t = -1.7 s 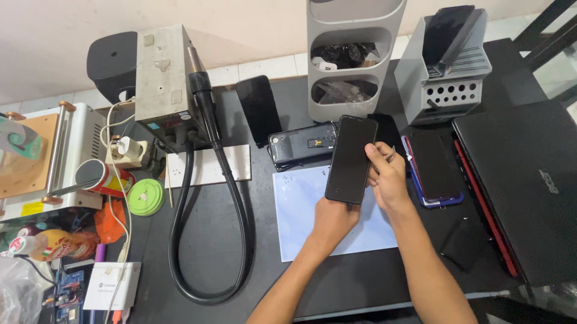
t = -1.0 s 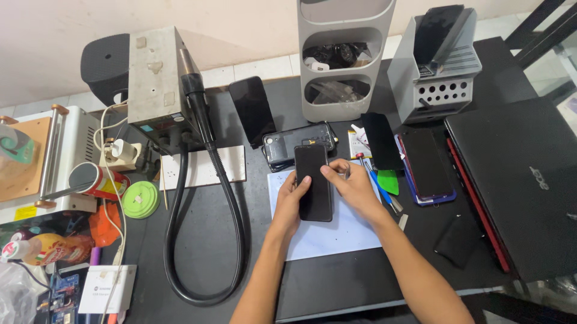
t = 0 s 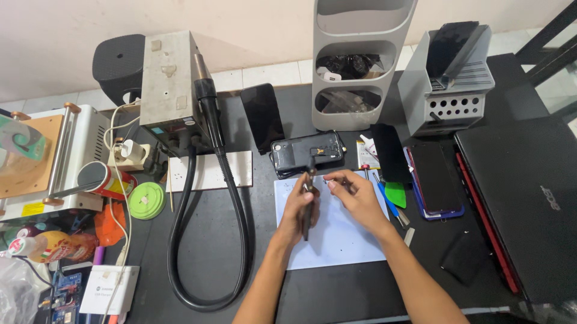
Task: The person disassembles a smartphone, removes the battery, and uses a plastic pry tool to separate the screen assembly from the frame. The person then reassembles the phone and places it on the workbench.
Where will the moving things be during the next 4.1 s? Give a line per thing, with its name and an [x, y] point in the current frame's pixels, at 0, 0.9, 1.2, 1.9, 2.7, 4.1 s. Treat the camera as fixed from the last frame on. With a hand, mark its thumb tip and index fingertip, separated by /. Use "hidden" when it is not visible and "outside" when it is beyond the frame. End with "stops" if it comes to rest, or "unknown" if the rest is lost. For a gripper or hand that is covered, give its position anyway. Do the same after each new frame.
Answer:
black smartphone: [308, 203] [312, 198] [311, 197] [312, 200] [320, 202] [320, 202]
small black motherboard cover: hidden hidden hidden [318, 170] [322, 173] [332, 170]
left hand: [309, 193]/[317, 172] [326, 201]/[301, 169] [327, 201]/[298, 168] [296, 186]/[330, 189] [304, 182]/[330, 187] [303, 181]/[334, 187]
right hand: [330, 185]/[325, 180] [328, 193]/[327, 195] [327, 191]/[327, 193] [332, 184]/[333, 167] [324, 192]/[324, 187] [336, 177]/[342, 168]

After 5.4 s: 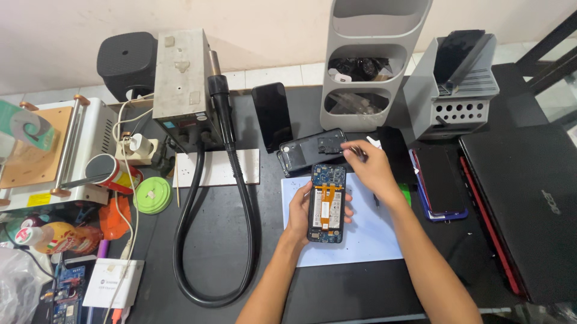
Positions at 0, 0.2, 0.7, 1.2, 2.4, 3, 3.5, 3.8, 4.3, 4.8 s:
metal tweezers: [359, 154] [365, 182] hidden hidden hidden hidden hidden hidden hidden hidden
right hand: [344, 151]/[340, 145] [355, 181]/[353, 174] [353, 204]/[355, 192] [339, 195]/[343, 191] [336, 196]/[335, 189] [327, 195]/[328, 187] [328, 197]/[332, 193] [326, 195]/[332, 191] [334, 196]/[336, 187] [332, 195]/[334, 189]

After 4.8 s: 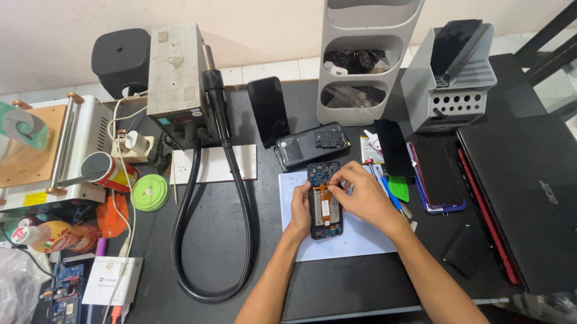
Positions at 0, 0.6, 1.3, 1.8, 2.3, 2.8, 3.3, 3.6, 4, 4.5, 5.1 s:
black smartphone: [325, 200] [326, 202] [317, 195] [314, 193] [312, 192] [316, 195] [324, 186] [319, 193] [307, 193] [310, 199] [310, 200]
left hand: [308, 179]/[335, 180] [309, 180]/[343, 186] [292, 177]/[331, 178] [292, 177]/[329, 177] [291, 176]/[326, 178] [294, 176]/[332, 177] [299, 176]/[306, 159] [305, 177]/[315, 159] [279, 171]/[292, 152] [282, 171]/[303, 159] [283, 172]/[303, 159]
right hand: [331, 190]/[332, 184] [332, 190]/[335, 186] [338, 213]/[340, 208] [333, 222]/[333, 217] [331, 222]/[332, 217] [332, 212]/[335, 203] [334, 205]/[334, 195] [323, 214]/[326, 196] [367, 196]/[370, 190] [388, 193]/[396, 186] [404, 224]/[412, 218]

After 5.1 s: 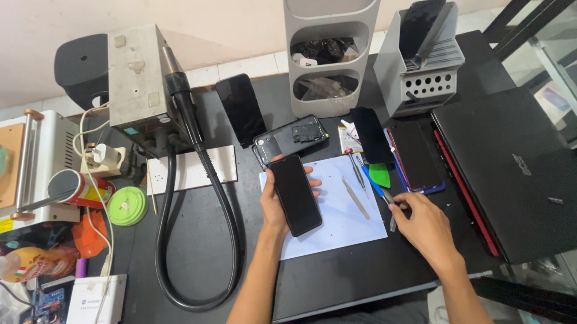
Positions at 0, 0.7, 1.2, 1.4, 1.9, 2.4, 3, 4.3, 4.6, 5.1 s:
black plastic sheet with gold lettering: [371, 136] [371, 136] [371, 136] [371, 136] [371, 136] [355, 143] [337, 150] [345, 134] [328, 151] [306, 152]
small black rectangular panel: [453, 226] [453, 226] [443, 235] [446, 230] [429, 211] [431, 215] [433, 220] stops
left hand: [266, 170]/[285, 155] [265, 170]/[285, 155] [266, 170]/[286, 156] [267, 170]/[287, 156] [266, 169]/[286, 155] [266, 169]/[287, 155] [268, 170]/[290, 156] [274, 172]/[299, 158] stops
right hand: [391, 209]/[398, 202] [395, 228]/[403, 213] [440, 227]/[466, 225] [427, 250]/[457, 227] [411, 206]/[422, 193] [378, 146]/[382, 139] [318, 160]/[319, 157] [319, 164]/[320, 163] [315, 165]/[317, 165] [310, 164]/[311, 161]

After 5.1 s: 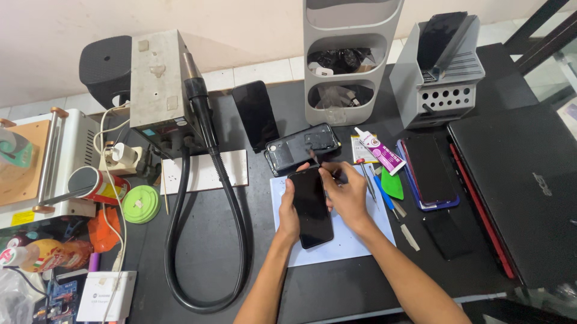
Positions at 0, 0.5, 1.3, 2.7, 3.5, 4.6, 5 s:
black smartphone: [311, 208] [310, 208] [308, 211] [312, 214] [312, 207] [314, 214] [314, 220]
black plastic sheet with gold lettering: [317, 159] [333, 156] [336, 149] [339, 158] [362, 182] [372, 208] [375, 219]
left hand: [285, 179]/[307, 164] [285, 178]/[309, 164] [288, 177]/[313, 167] [290, 179]/[318, 170] [308, 194]/[292, 177] [335, 221]/[317, 209] [335, 226]/[320, 217]
right hand: [320, 172]/[322, 168] [321, 172]/[325, 173] [324, 172]/[325, 171] [327, 176]/[328, 172] [333, 191]/[337, 183] [340, 218]/[340, 212] [339, 223]/[337, 215]

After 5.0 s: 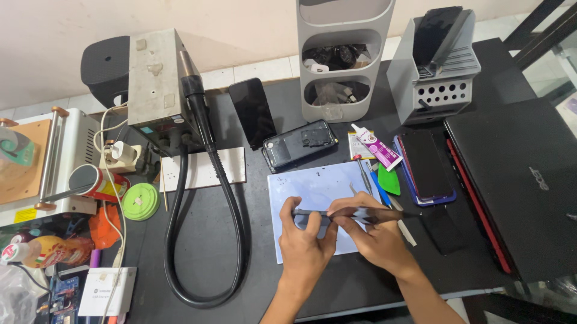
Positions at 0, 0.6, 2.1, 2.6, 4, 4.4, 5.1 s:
black smartphone: [312, 217] [315, 217] [315, 217] [315, 216] [315, 210] [319, 202] [316, 206]
black plastic sheet with gold lettering: [371, 215] [376, 271] [346, 275] [331, 272] [374, 211] [388, 184] [362, 148]
left hand: [334, 223]/[317, 213] [332, 222]/[318, 214] [328, 222]/[319, 210] [319, 226]/[319, 214] [335, 215]/[311, 200] [310, 196]/[314, 179] [300, 176]/[335, 189]
right hand: [337, 219]/[335, 211] [343, 232]/[344, 217] [343, 239]/[342, 220] [339, 238]/[338, 220] [343, 215]/[345, 208] [350, 203]/[350, 198] [342, 177]/[341, 178]

